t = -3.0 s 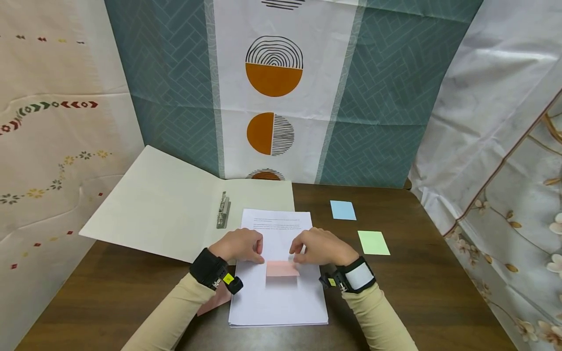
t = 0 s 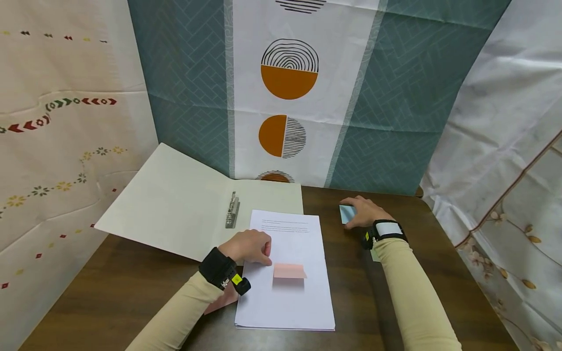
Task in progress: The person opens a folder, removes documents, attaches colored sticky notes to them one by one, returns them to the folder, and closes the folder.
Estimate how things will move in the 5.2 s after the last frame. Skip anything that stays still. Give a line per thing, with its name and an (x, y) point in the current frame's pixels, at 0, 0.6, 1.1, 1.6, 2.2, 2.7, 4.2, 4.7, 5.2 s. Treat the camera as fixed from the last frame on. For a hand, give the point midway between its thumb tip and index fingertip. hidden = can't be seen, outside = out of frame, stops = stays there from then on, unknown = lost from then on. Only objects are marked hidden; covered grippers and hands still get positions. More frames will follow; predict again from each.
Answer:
blue sticky note: (347, 214) (347, 215) (348, 217) (349, 216) (349, 206) (341, 205) (318, 208) (300, 218) (293, 221)
left hand: (264, 262) (264, 262) (265, 263) (265, 263) (265, 262) (265, 263) (278, 214) (282, 216) (285, 223)
right hand: (340, 215) (343, 216) (344, 219) (346, 218) (344, 206) (335, 204) (312, 206) (293, 216) (283, 222)

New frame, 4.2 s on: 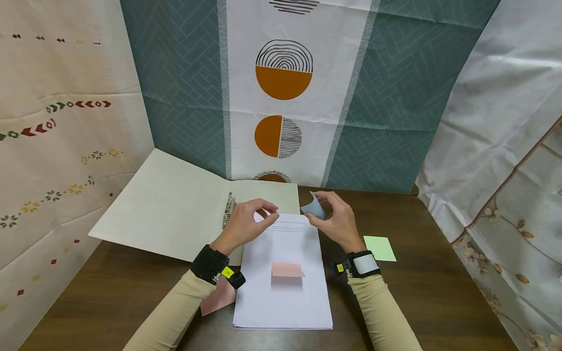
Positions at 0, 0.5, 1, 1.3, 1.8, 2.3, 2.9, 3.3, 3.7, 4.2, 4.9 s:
blue sticky note: (313, 208) (296, 217) (289, 221) (289, 219) (285, 221) (285, 222) (287, 209) (283, 215) (282, 223) (286, 227) (283, 214)
left hand: (274, 214) (279, 216) (281, 223) (279, 224) (277, 222) (277, 223) (276, 219) (273, 222) (270, 230) (276, 231) (274, 220)
right hand: (308, 205) (289, 216) (279, 222) (279, 220) (291, 210) (290, 221) (296, 213) (291, 218) (293, 210) (290, 221) (293, 210)

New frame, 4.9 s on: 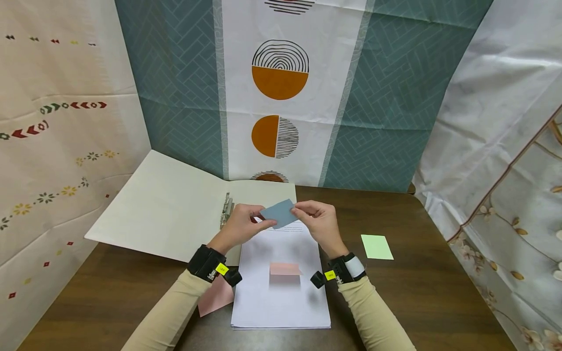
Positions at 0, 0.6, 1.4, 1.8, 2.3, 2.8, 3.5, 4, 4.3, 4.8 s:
left hand: (271, 220) (267, 217) (271, 220) (270, 222) (266, 222) (265, 222) (278, 234) (277, 234) (277, 234) (274, 229)
right hand: (290, 210) (286, 216) (291, 211) (289, 210) (287, 209) (287, 206) (276, 220) (278, 220) (278, 220) (288, 211)

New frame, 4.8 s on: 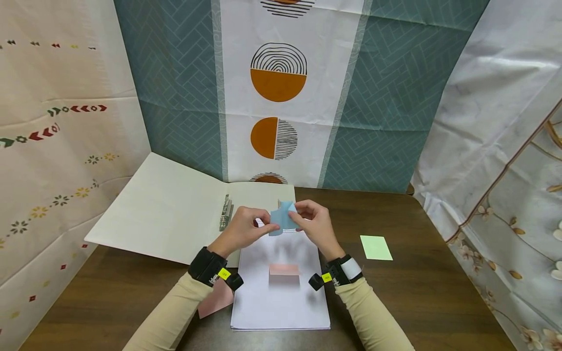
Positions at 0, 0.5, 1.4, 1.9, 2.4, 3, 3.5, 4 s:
blue sticky note: (289, 215) (296, 214) (299, 213) (300, 212) (301, 209) (310, 208) stops
blue backing sheet with patterned beige reverse: (276, 221) (275, 216) (273, 212) (271, 211) (269, 207) (264, 213) (243, 232) (226, 246)
left hand: (273, 230) (269, 225) (262, 218) (260, 217) (255, 216) (251, 223) (226, 241) (209, 256)
right hand: (287, 212) (290, 212) (296, 212) (297, 210) (302, 209) (308, 206) stops

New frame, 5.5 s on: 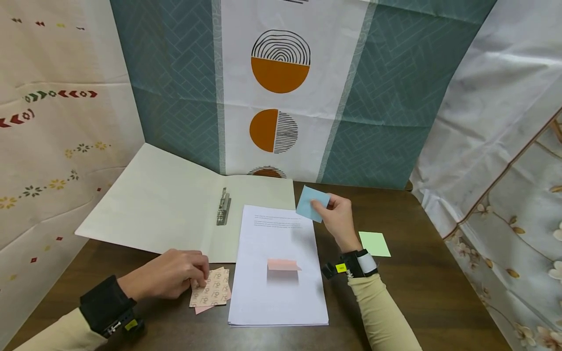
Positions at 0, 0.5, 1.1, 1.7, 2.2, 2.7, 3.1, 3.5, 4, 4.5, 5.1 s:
blue sticky note: (312, 203) (313, 201) (315, 200) (314, 200) (306, 203) (293, 206) (285, 214) (280, 217) (279, 218) (276, 220) (283, 225)
blue backing sheet with patterned beige reverse: (210, 288) (229, 296) stops
left hand: (196, 286) (206, 274) (237, 238) (262, 208) (263, 204) (263, 205) (267, 209) (267, 211) (262, 205) (260, 204) (268, 208)
right hand: (310, 202) (312, 200) (314, 200) (313, 201) (305, 207) (297, 216) (289, 219) (284, 221) (281, 222) (299, 205) (295, 211)

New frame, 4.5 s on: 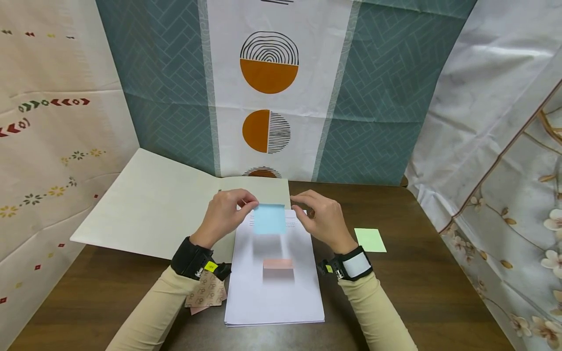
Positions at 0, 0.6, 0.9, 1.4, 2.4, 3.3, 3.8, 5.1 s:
blue sticky note: (269, 219) (276, 224) (278, 223) (279, 228) (280, 244) (280, 243) (278, 251) (278, 251)
left hand: (253, 205) (260, 208) (262, 209) (263, 222) (263, 237) (265, 237) (269, 242) (267, 242)
right hand: (291, 204) (288, 210) (290, 211) (291, 221) (291, 239) (289, 236) (278, 243) (283, 242)

